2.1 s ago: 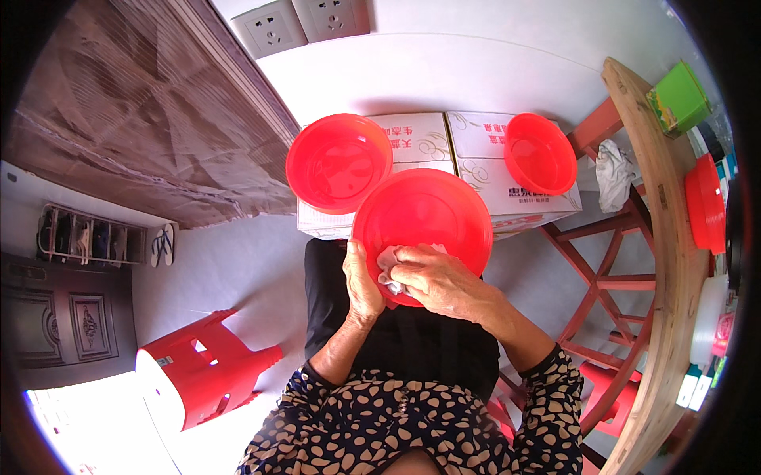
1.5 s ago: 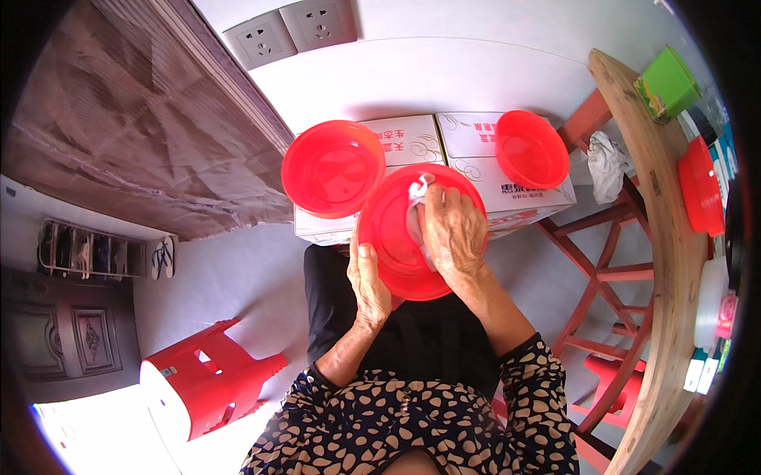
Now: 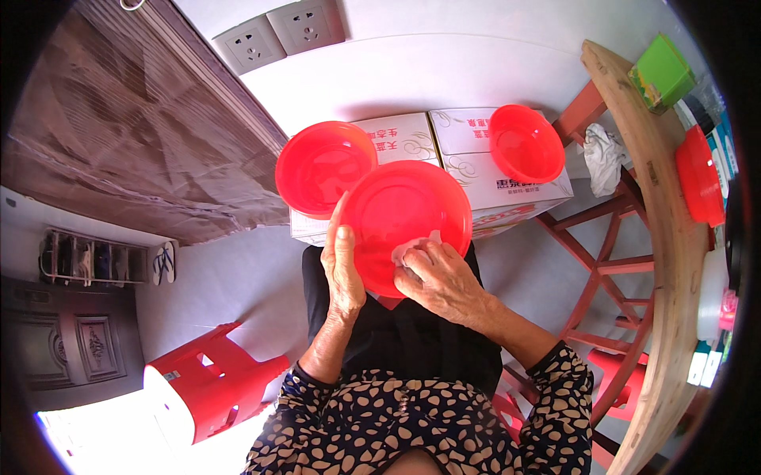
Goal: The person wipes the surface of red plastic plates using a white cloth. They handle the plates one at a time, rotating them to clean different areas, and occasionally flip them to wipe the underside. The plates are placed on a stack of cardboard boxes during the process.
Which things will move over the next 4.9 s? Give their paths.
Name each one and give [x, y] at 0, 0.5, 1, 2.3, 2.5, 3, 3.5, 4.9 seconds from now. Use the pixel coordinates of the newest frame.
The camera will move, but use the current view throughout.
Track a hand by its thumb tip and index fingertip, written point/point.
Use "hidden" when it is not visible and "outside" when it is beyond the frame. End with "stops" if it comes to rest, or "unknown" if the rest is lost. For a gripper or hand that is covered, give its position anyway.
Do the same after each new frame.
red plastic bowl: [403, 228] [398, 220] [405, 219] [410, 233] [411, 219] [408, 236] [415, 249] [407, 239]
white cloth: [413, 249] [398, 250] [435, 181] [409, 266] [408, 255] [411, 264] [407, 198] [382, 230]
left hand: [341, 225]/[346, 200] [364, 260]/[374, 233] [384, 259]/[378, 225] [373, 253]/[372, 226] [375, 253]/[370, 215] [373, 257]/[372, 226] [378, 265]/[376, 231] [361, 256]/[372, 233]
right hand: [412, 279]/[408, 272] [398, 290]/[397, 273] [432, 216]/[432, 201] [410, 302]/[404, 277] [399, 279]/[395, 261] [415, 283]/[407, 265] [399, 239]/[393, 226] [373, 268]/[368, 249]

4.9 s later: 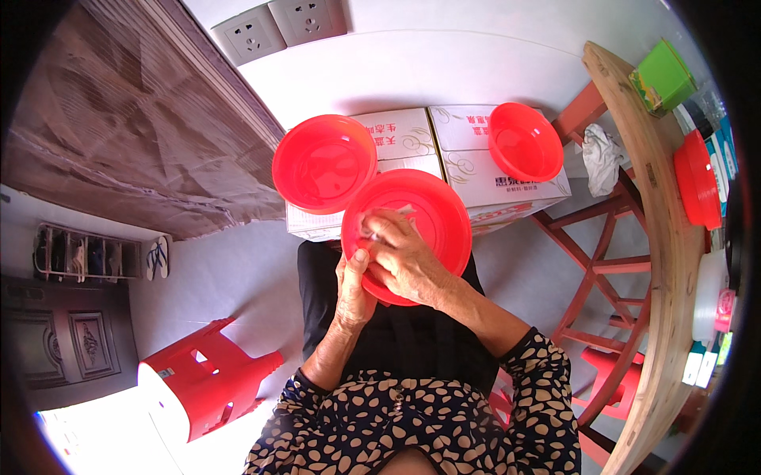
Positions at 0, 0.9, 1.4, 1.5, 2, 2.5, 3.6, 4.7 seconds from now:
red plastic bowl: [407, 235] [413, 241] [405, 238] [405, 238] [396, 236] [398, 253] [396, 241] [407, 252]
white cloth: [382, 226] [390, 215] [359, 245] [360, 225] [355, 251] [358, 256] [356, 268] [385, 180]
left hand: [361, 252]/[370, 228] [367, 262]/[366, 228] [336, 262]/[358, 231] [340, 261]/[359, 231] [322, 265]/[358, 230] [313, 242]/[352, 227] [311, 248]/[356, 236] [355, 245]/[361, 219]
right hand: [372, 264]/[367, 245] [384, 217]/[388, 209] [346, 241]/[355, 244] [353, 206]/[360, 219] [346, 268]/[352, 258] [349, 263]/[359, 257] [352, 283]/[359, 279] [382, 221]/[388, 215]

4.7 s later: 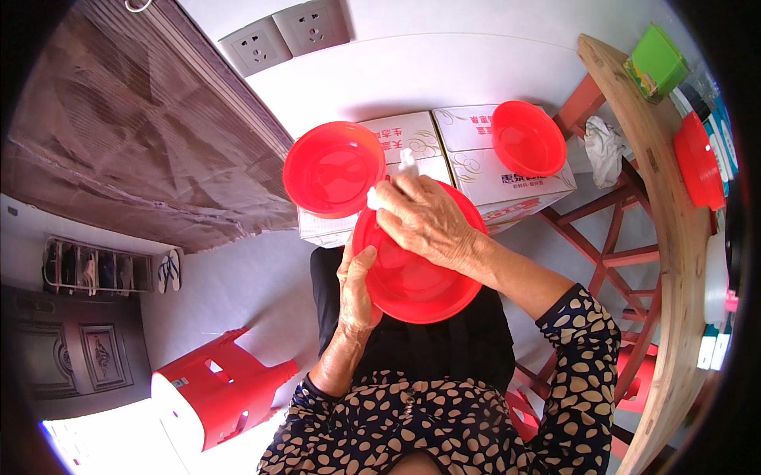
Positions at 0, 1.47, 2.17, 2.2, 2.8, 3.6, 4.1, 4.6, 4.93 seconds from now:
red plastic bowl: [420, 252] [405, 246] [407, 248] [408, 249] [420, 259] [411, 255] [408, 254] [417, 251] [411, 248]
white cloth: [395, 182] [424, 257] [419, 252] [421, 255] [409, 213] [446, 236] [429, 265] [379, 237] [393, 253]
left hand: [368, 247]/[373, 222] [365, 247]/[361, 218] [365, 247]/[361, 218] [364, 247]/[360, 218] [372, 251]/[373, 225] [372, 254]/[368, 224] [366, 254]/[361, 225] [359, 264]/[361, 231] [341, 262]/[362, 239]
right hand: [393, 222]/[399, 216] [425, 247]/[421, 235] [416, 274]/[408, 238] [417, 279]/[410, 243] [411, 247]/[409, 235] [436, 253]/[438, 246] [428, 280]/[428, 268] [395, 250]/[379, 226] [401, 276]/[389, 261]

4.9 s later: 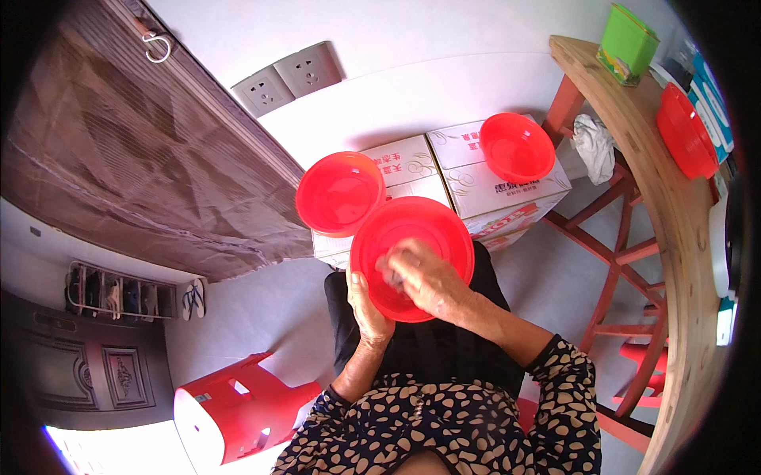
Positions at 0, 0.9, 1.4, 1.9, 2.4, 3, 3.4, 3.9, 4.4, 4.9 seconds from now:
red plastic bowl: [411, 259] [407, 253] [405, 246] [405, 255] [400, 249] [404, 256] [392, 253] stops
white cloth: [394, 264] [400, 199] [389, 222] [366, 273] [356, 262] [364, 253] [375, 284] [420, 240] [370, 273] [401, 262]
left hand: [348, 274]/[368, 254] [358, 261]/[360, 235] [353, 265]/[354, 239] [346, 273]/[361, 252] [332, 274]/[352, 250] [337, 275]/[356, 250] [337, 270]/[345, 246] [341, 268]/[351, 240] stops
right hand: [403, 284]/[391, 270] [398, 223]/[395, 214] [392, 228]/[394, 206] [374, 284]/[360, 264] [359, 261]/[354, 235] [367, 266]/[358, 250] [379, 301]/[374, 292] [425, 249]/[428, 243] [372, 284]/[360, 266] [400, 256]/[407, 243]

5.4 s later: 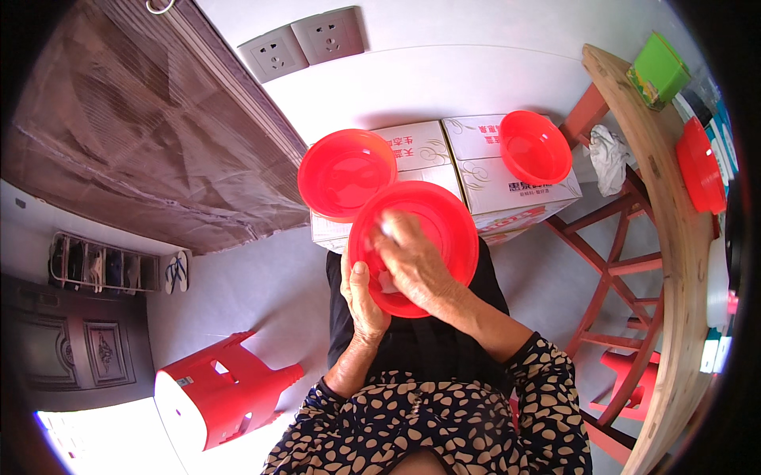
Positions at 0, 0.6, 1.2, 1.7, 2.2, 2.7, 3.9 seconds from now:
red plastic bowl: [413, 248] [410, 245] [415, 242] [417, 237] [415, 243] [403, 224] [414, 242]
white cloth: [383, 247] [410, 282] [418, 274] [450, 207] [408, 280] [396, 272] [428, 253]
left hand: [355, 264]/[359, 232] [349, 251]/[347, 216] [383, 283]/[383, 251] [400, 281]/[379, 236] [397, 284]/[382, 249] [400, 295]/[391, 256] [391, 281]/[386, 252]
right hand: [384, 253]/[376, 229] [413, 300]/[404, 283] [419, 306]/[414, 290] [438, 225]/[442, 226] [405, 301]/[397, 283] [396, 289]/[390, 271] [432, 272]/[430, 251]

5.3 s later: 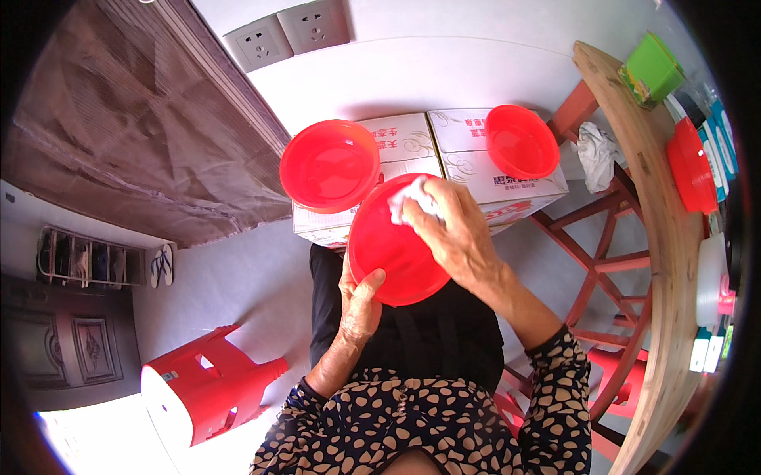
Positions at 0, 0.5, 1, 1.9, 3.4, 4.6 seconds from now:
white cloth: [413, 201] [435, 260] [404, 210] [378, 223] [401, 212] [363, 245]
left hand: [381, 271]/[365, 234] [389, 278]/[373, 241] [383, 274]/[371, 241] [382, 268]/[375, 241] [359, 264]/[349, 230] [347, 264]/[358, 238]
right hand: [420, 223]/[415, 204] [436, 262]/[440, 254] [412, 224]/[412, 214] [383, 241]/[381, 222] [401, 231]/[397, 185] [365, 278]/[355, 247]

